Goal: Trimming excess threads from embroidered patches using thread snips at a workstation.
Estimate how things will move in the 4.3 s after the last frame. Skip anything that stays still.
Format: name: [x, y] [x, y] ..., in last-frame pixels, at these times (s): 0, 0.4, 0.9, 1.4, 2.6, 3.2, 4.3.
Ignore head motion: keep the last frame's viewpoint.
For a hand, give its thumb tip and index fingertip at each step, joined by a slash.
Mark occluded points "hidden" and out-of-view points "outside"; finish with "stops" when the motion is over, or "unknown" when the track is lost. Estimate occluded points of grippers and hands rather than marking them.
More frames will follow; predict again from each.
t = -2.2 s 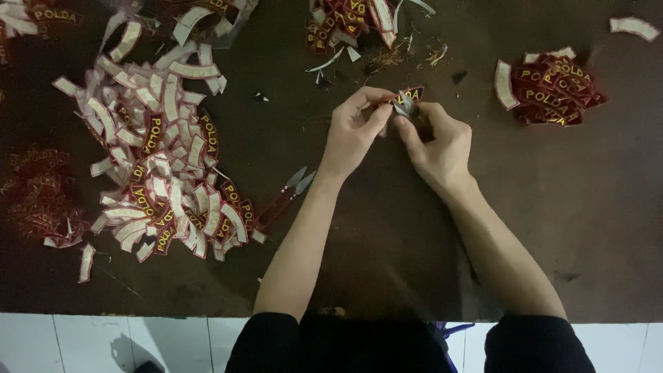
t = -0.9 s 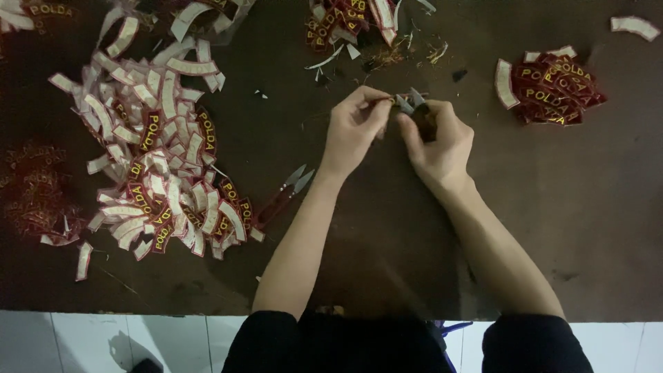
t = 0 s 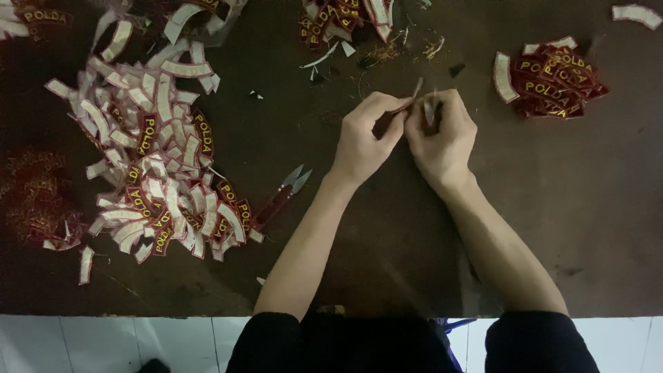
dark-handled thread snips: [432, 113] [445, 110] [441, 115] [413, 106] [407, 112] [404, 113] [438, 116]
maroon POLDA embroidered patch: [400, 106] [390, 83] [401, 94] [396, 86] [394, 91] [394, 92] [394, 107]
left hand: [405, 112]/[414, 102] [373, 94]/[379, 86] [385, 103]/[392, 99] [380, 96]/[387, 92] [381, 101]/[386, 102] [378, 95]/[388, 100] [405, 111]/[408, 101]
right hand: [420, 108]/[426, 109] [434, 103]/[430, 111] [422, 102]/[429, 92] [401, 110]/[417, 100] [395, 115]/[406, 109] [392, 117]/[406, 105] [417, 105]/[419, 105]

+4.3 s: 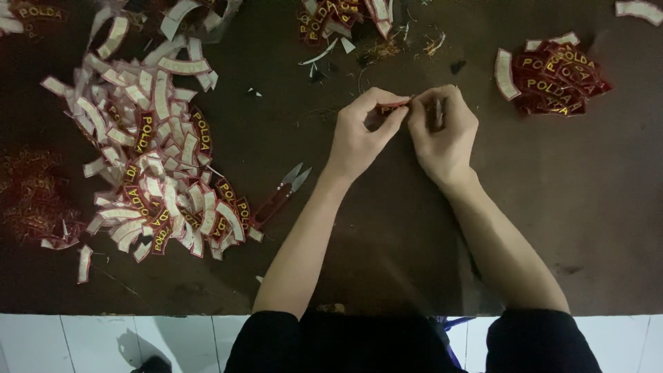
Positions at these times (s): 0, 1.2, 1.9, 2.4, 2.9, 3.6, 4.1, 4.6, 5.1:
dark-handled thread snips: [438, 113] [426, 104] [441, 112] [441, 116] [443, 111] [430, 108] [411, 110] stops
maroon POLDA embroidered patch: [394, 105] [387, 86] [382, 87] [394, 95] [394, 101] [387, 90] [379, 86] stops
left hand: [405, 108]/[408, 98] [381, 93]/[381, 86] [380, 96]/[378, 90] [393, 99]/[403, 83] [402, 108]/[409, 95] [385, 94]/[395, 86] [375, 90]/[384, 84] [383, 91]/[387, 84] [381, 92]/[385, 84]
right hand: [418, 102]/[419, 102] [410, 105]/[423, 96] [420, 109]/[420, 110] [420, 101]/[422, 88] [414, 102]/[411, 99] [407, 113]/[430, 94] [396, 114]/[414, 103] stops

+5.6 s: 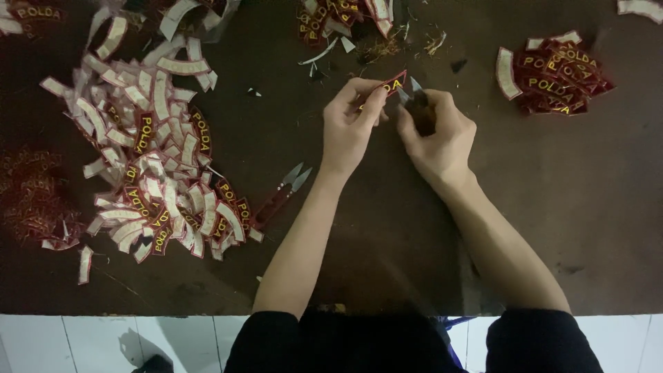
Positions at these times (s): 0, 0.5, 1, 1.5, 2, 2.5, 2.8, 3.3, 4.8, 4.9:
dark-handled thread snips: [418, 106] [420, 106] [412, 110] [413, 110] [413, 106] [410, 109] [410, 112] [410, 111] [432, 117] [433, 118]
maroon POLDA embroidered patch: [384, 89] [387, 94] [385, 89] [387, 92] [383, 89] [382, 93] [383, 93] [385, 92] [390, 110] [390, 109]
left hand: [382, 92]/[388, 87] [385, 94]/[397, 90] [380, 92]/[388, 89] [386, 95]/[392, 93] [379, 93]/[390, 83] [384, 96]/[391, 96] [385, 94]/[392, 96] [381, 93]/[392, 92] [402, 108]/[407, 106] [401, 109]/[407, 107]
right hand: [404, 109]/[420, 97] [404, 108]/[413, 98] [392, 116]/[408, 101] [401, 110]/[408, 104] [400, 111]/[414, 99] [396, 117]/[410, 102] [399, 112]/[405, 103] [398, 112]/[406, 102] [422, 106]/[421, 104] [421, 108]/[421, 106]

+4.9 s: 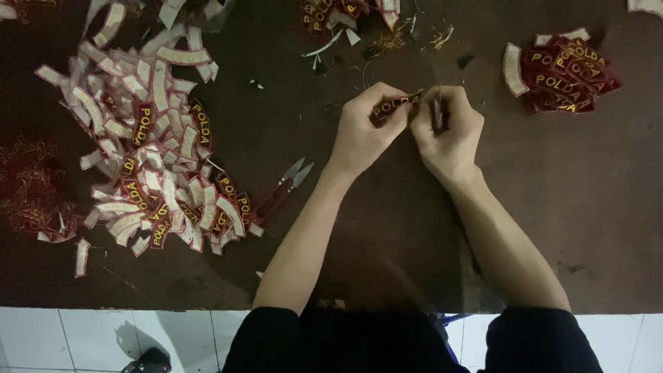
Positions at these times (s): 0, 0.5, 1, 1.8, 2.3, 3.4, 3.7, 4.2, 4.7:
dark-handled thread snips: [438, 114] [419, 108] [421, 107] [472, 96] [430, 22] [442, 88] [467, 85] [454, 80] [442, 87]
maroon POLDA embroidered patch: [395, 105] [381, 90] [385, 92] [426, 100] [327, 61] [405, 85] [417, 88] [409, 85] [392, 108]
left hand: [407, 105]/[413, 103] [389, 89]/[396, 86] [392, 93]/[397, 90] [409, 103]/[413, 104] [314, 84]/[324, 73] [384, 91]/[392, 88] [402, 100]/[406, 102] [398, 96]/[397, 92] [384, 86]/[389, 82]
right hand: [426, 104]/[426, 102] [400, 109]/[418, 99] [400, 110]/[414, 96] [455, 81]/[447, 121] [414, 13]/[410, 37] [411, 87]/[409, 93] [446, 72]/[428, 97] [413, 77]/[415, 89] [419, 84]/[414, 76]

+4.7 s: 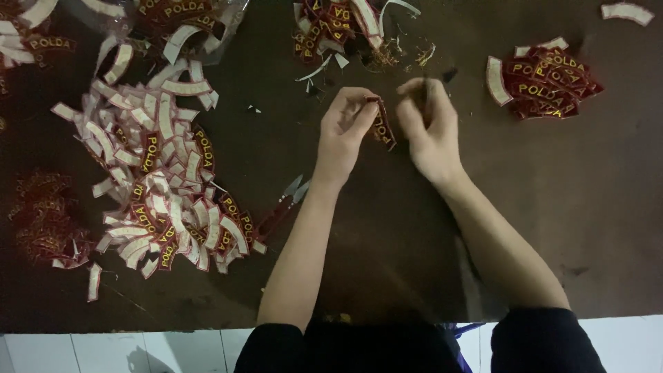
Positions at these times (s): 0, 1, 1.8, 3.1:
dark-handled thread snips: [428, 102] hidden [445, 86] [464, 143]
maroon POLDA embroidered patch: [382, 124] [379, 118] [401, 111] hidden
left hand: [373, 104]/[377, 101] [372, 104]/[377, 101] [403, 126]/[399, 122] [281, 113]/[266, 101]
right hand: [406, 100]/[401, 94] [386, 120]/[384, 138] [416, 84]/[412, 91] [459, 147]/[464, 125]

